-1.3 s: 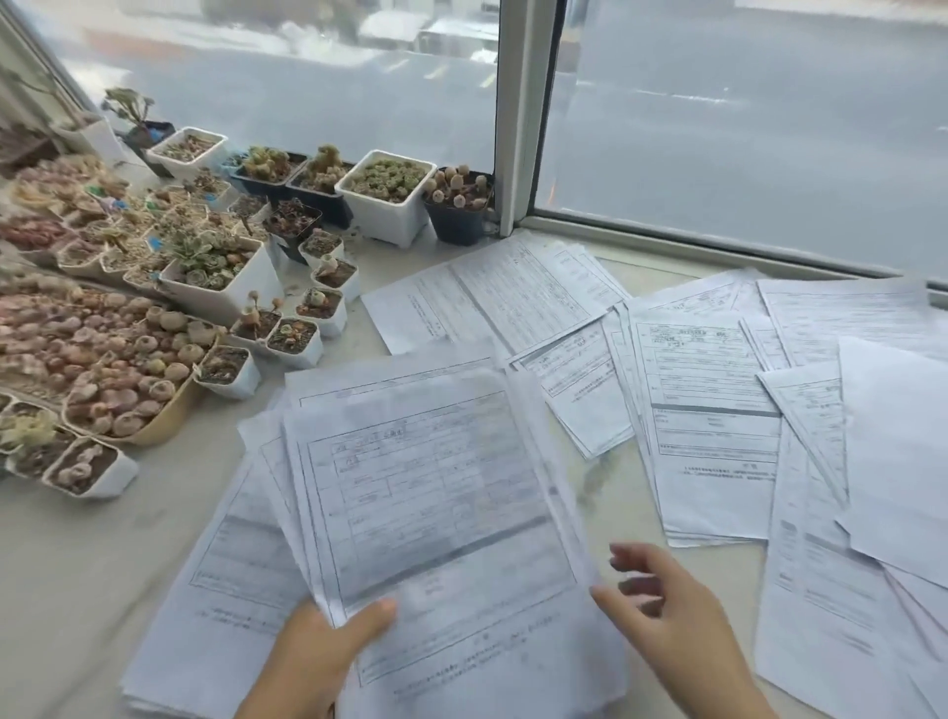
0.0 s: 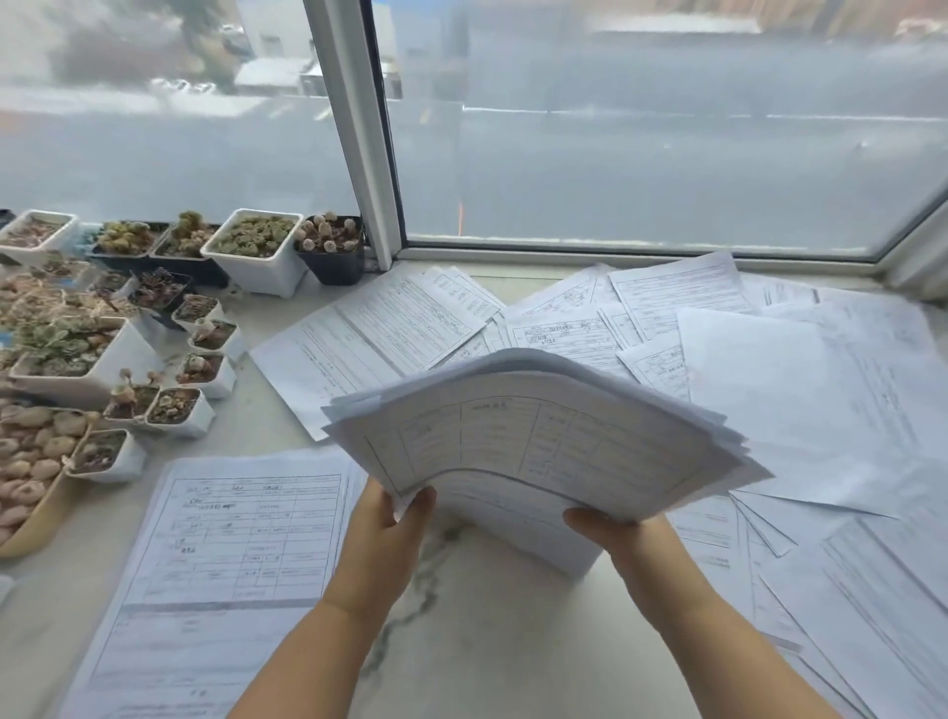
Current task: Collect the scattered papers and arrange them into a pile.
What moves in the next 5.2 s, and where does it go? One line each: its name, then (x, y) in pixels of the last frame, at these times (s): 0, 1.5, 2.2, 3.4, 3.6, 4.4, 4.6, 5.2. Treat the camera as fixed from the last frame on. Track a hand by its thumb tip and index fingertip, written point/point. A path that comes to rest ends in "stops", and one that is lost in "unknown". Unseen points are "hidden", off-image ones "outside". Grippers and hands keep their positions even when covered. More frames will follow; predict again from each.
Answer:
stack of printed forms: (533, 452) (283, 555) (283, 555) hidden hidden hidden hidden hidden
printed form sheet: (370, 344) (370, 344) (349, 291) (305, 530) stops
thick stack of printed forms: (471, 319) (471, 319) (437, 331) (510, 592) (528, 656) (492, 619) (538, 544) (624, 563)
bunch of printed forms: (881, 600) (881, 600) (881, 600) (881, 600) (881, 600) (881, 600) (881, 600) (947, 581)
left hand: (438, 479)/(436, 447) (360, 428)/(319, 381) (298, 354)/(294, 369) outside outside (454, 687)/(421, 643) (482, 608)/(470, 577) (563, 600)/(564, 565)
right hand: (573, 518)/(568, 451) (475, 468)/(488, 397) (493, 413)/(496, 393) unknown

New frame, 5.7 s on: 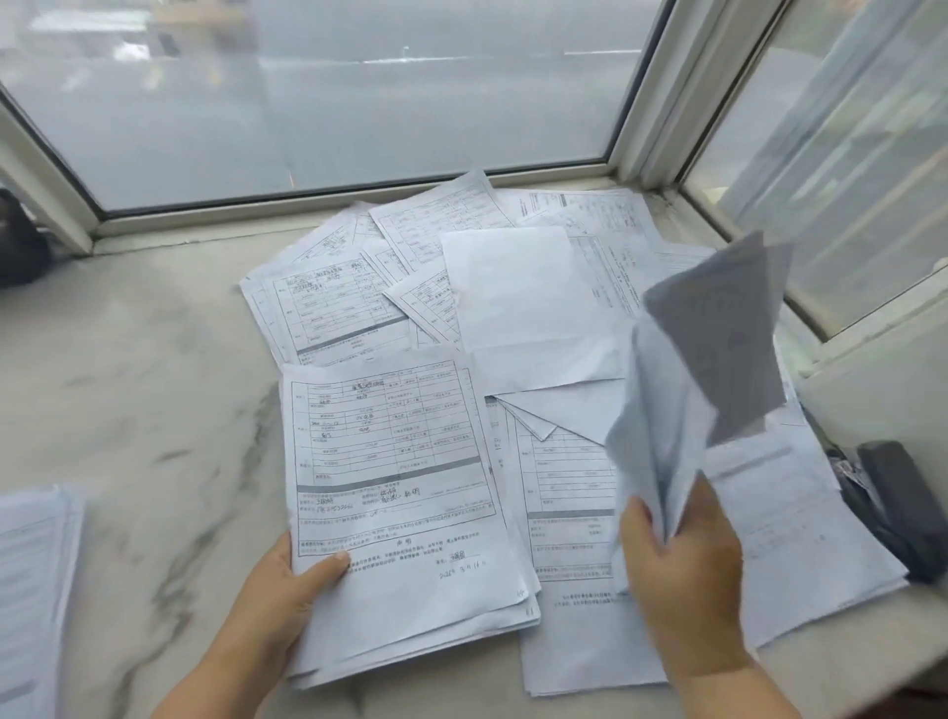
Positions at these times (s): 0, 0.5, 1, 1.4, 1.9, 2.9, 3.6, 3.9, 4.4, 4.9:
thick stack of printed forms: (400, 504) (357, 549) (380, 515) (372, 488) (370, 493) (374, 499) (395, 471) (405, 458) (404, 464) (398, 464)
bunch of printed forms: (704, 371) (360, 486) (382, 510) (363, 492) (355, 499) (367, 500) hidden hidden hidden hidden
blank white sheet: (533, 307) (533, 307) (533, 307) (521, 315) (617, 384) (559, 396) (450, 450) (394, 477) (395, 482) hidden
printed form sheet: (622, 274) (622, 274) (622, 274) (622, 274) (622, 274) (622, 274) (622, 274) (580, 280) (574, 260) (386, 418)
left hand: (349, 563)/(351, 524) (291, 498)/(342, 504) (325, 576)/(337, 556) (337, 554)/(321, 545) (321, 572)/(321, 554) (332, 572)/(336, 546) unknown
right hand: (639, 504)/(646, 469) (405, 595)/(373, 534) (534, 423)/(541, 408) (564, 356)/(611, 336) (698, 345)/(686, 335) (624, 377)/(612, 375) (531, 379)/(536, 378) (567, 353)/(584, 298) (607, 306)/(586, 302) (312, 528)/(313, 500)

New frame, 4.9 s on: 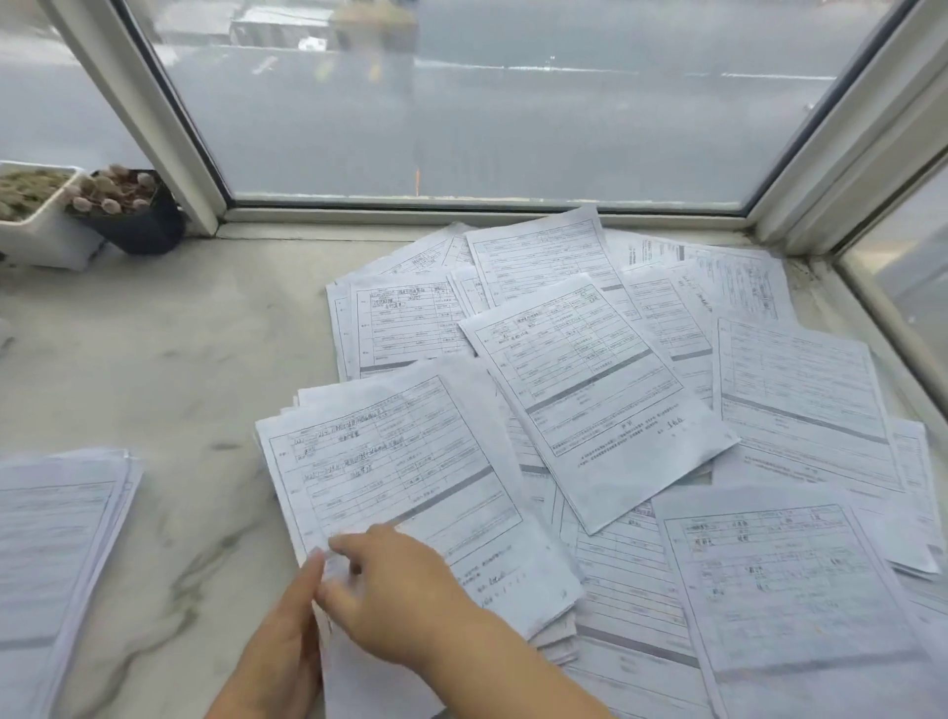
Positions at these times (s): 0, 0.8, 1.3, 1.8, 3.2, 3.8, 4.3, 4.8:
thick stack of printed forms: (422, 534) (404, 561) (398, 566) (308, 610) outside outside (373, 627) (281, 530)
printed form sheet: (415, 497) (362, 567) hidden hidden hidden hidden hidden hidden
printed form sheet: (592, 397) (597, 370) (345, 554) (273, 645) hidden hidden hidden hidden
printed form sheet: (630, 623) (630, 623) (630, 623) (642, 640) (420, 698) hidden hidden hidden
printed form sheet: (792, 615) (792, 615) (792, 615) (792, 615) (815, 646) (472, 668) (368, 588) (271, 513)
left hand: (344, 547)/(382, 542) (330, 603)/(345, 569) (333, 597)/(350, 568) (221, 677)/(258, 614) outside (398, 700)/(442, 714) unknown
right hand: (322, 577)/(334, 538) (636, 445)/(624, 429) outside/(325, 618) outside/(602, 711) outside outside (479, 607)/(590, 518) (591, 553)/(592, 530)

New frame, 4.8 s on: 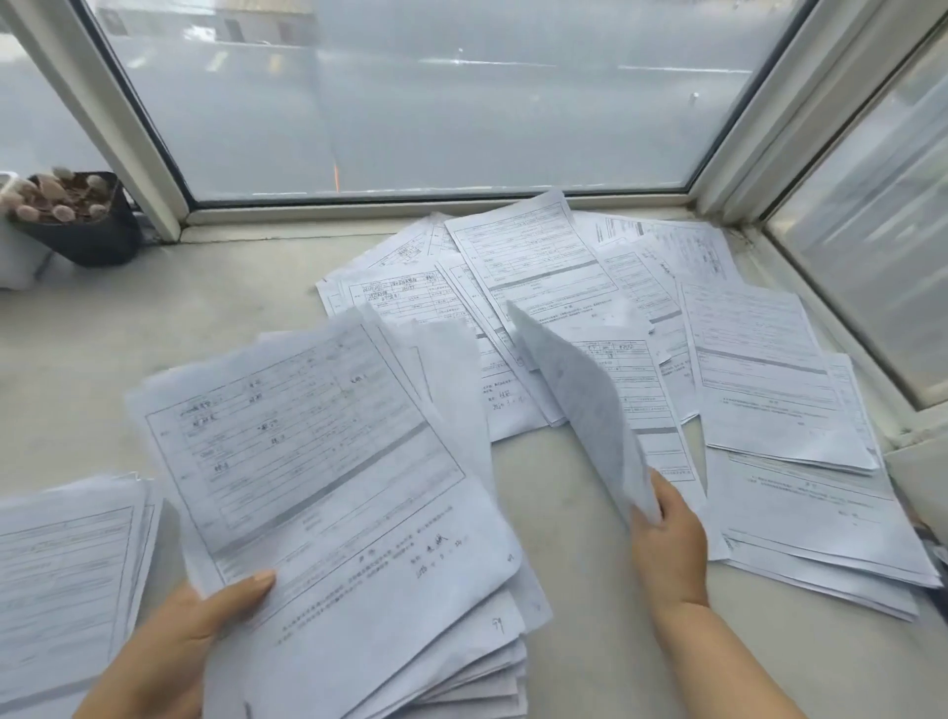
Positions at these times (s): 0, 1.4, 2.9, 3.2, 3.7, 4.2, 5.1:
thick stack of printed forms: (341, 519) (418, 485) (413, 509) (422, 519) (268, 561) (247, 573) (312, 532)
printed form sheet: (592, 408) (413, 488) hidden hidden hidden hidden hidden
printed form sheet: (536, 267) (546, 272) (407, 497) hidden hidden hidden hidden
printed form sheet: (489, 326) (489, 326) (561, 277) (439, 455) (265, 552) (221, 574) hidden
printed form sheet: (422, 311) (422, 311) (422, 311) (422, 311) (422, 311) (448, 340) (313, 526)
left hand: (291, 589)/(304, 533) (389, 530)/(348, 513) (377, 551)/(377, 520) (310, 488)/(372, 481) (243, 625)/(231, 600) (215, 647)/(186, 631) (282, 589)/(268, 563)
right hand: (624, 493)/(618, 475) (579, 339)/(589, 299) (637, 332)/(603, 320) (469, 603)/(440, 556) (452, 427)/(475, 363) (458, 410)/(441, 390) (398, 456)/(413, 398)

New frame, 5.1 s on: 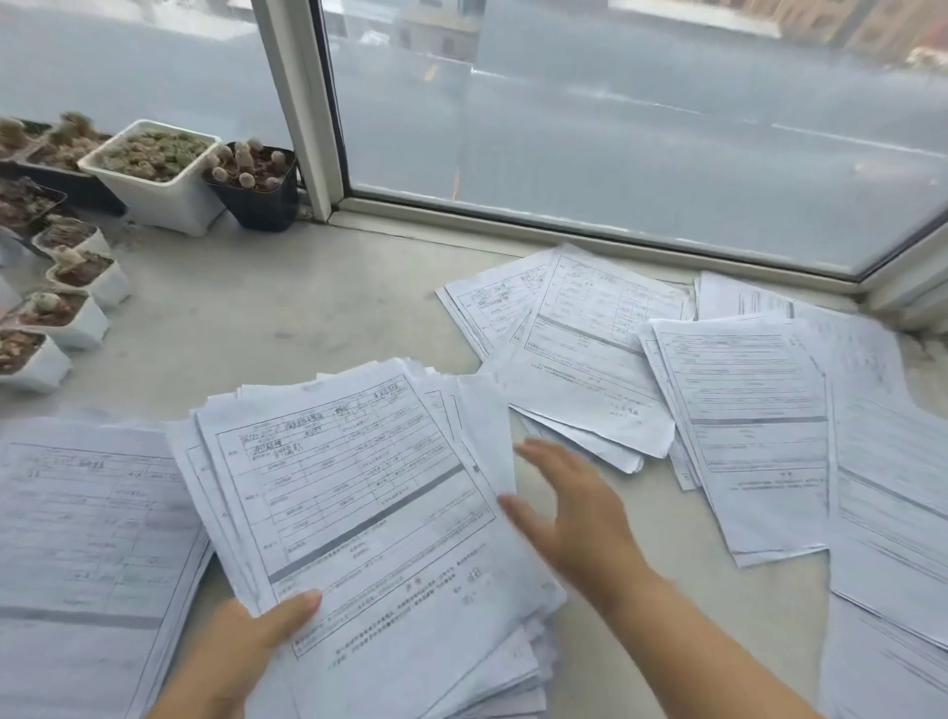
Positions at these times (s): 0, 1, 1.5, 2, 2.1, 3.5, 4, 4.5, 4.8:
thick stack of printed forms: (378, 541) (372, 545) (373, 569) (380, 551) (383, 556) (451, 424) (435, 460) (416, 456) (450, 480)
printed form sheet: (592, 348) (628, 300) (358, 562) (371, 540) (373, 539) hidden hidden hidden hidden
printed form sheet: (496, 308) (496, 308) (496, 308) (556, 331) (545, 334) hidden hidden hidden hidden
left hand: (338, 592)/(330, 558) (321, 627)/(333, 577) (239, 530)/(306, 520) (320, 605)/(327, 568) (325, 571)/(322, 556) (365, 456)/(340, 420) (345, 474)/(315, 451) (326, 503)/(283, 460) (325, 575)/(304, 537)
right hand: (488, 498)/(510, 436) (628, 382)/(603, 356) outside/(415, 611) (587, 425)/(598, 387) (615, 411)/(595, 380) (546, 453)/(548, 398) (542, 475)/(538, 428) (519, 526)/(517, 504) (518, 576)/(524, 533)

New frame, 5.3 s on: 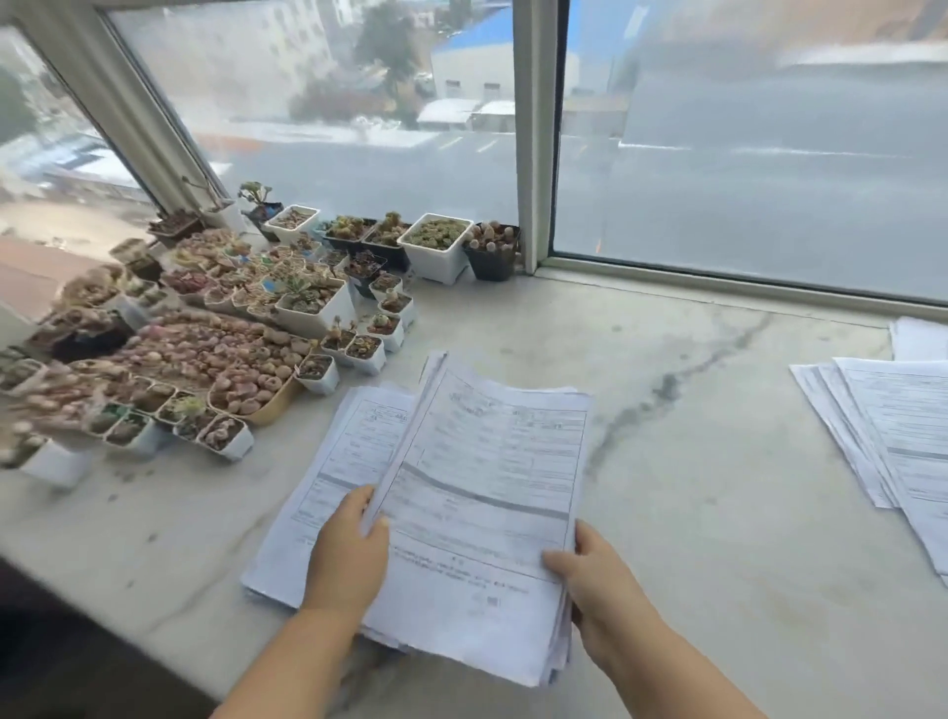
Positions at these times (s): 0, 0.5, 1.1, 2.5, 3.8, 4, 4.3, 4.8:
thick stack of printed forms: (481, 511) (656, 458) stops
bunch of printed forms: outside outside outside outside (641, 511) (702, 599) (722, 604) (718, 450)
bunch of printed forms: outside outside outside outside (764, 677) (852, 698) (715, 621) (711, 456)
left hand: (380, 514)/(389, 487) (315, 518)/(326, 495) (790, 672)/(822, 666) outside (599, 506)/(611, 506) (636, 575)/(655, 575) (661, 567)/(614, 500) (681, 469)/(678, 469)
right hand: (544, 567)/(530, 529) (508, 544)/(505, 537) outside outside (892, 631)/(866, 615) (877, 582)/(842, 577) (838, 597)/(817, 571) (888, 477)/(868, 437)

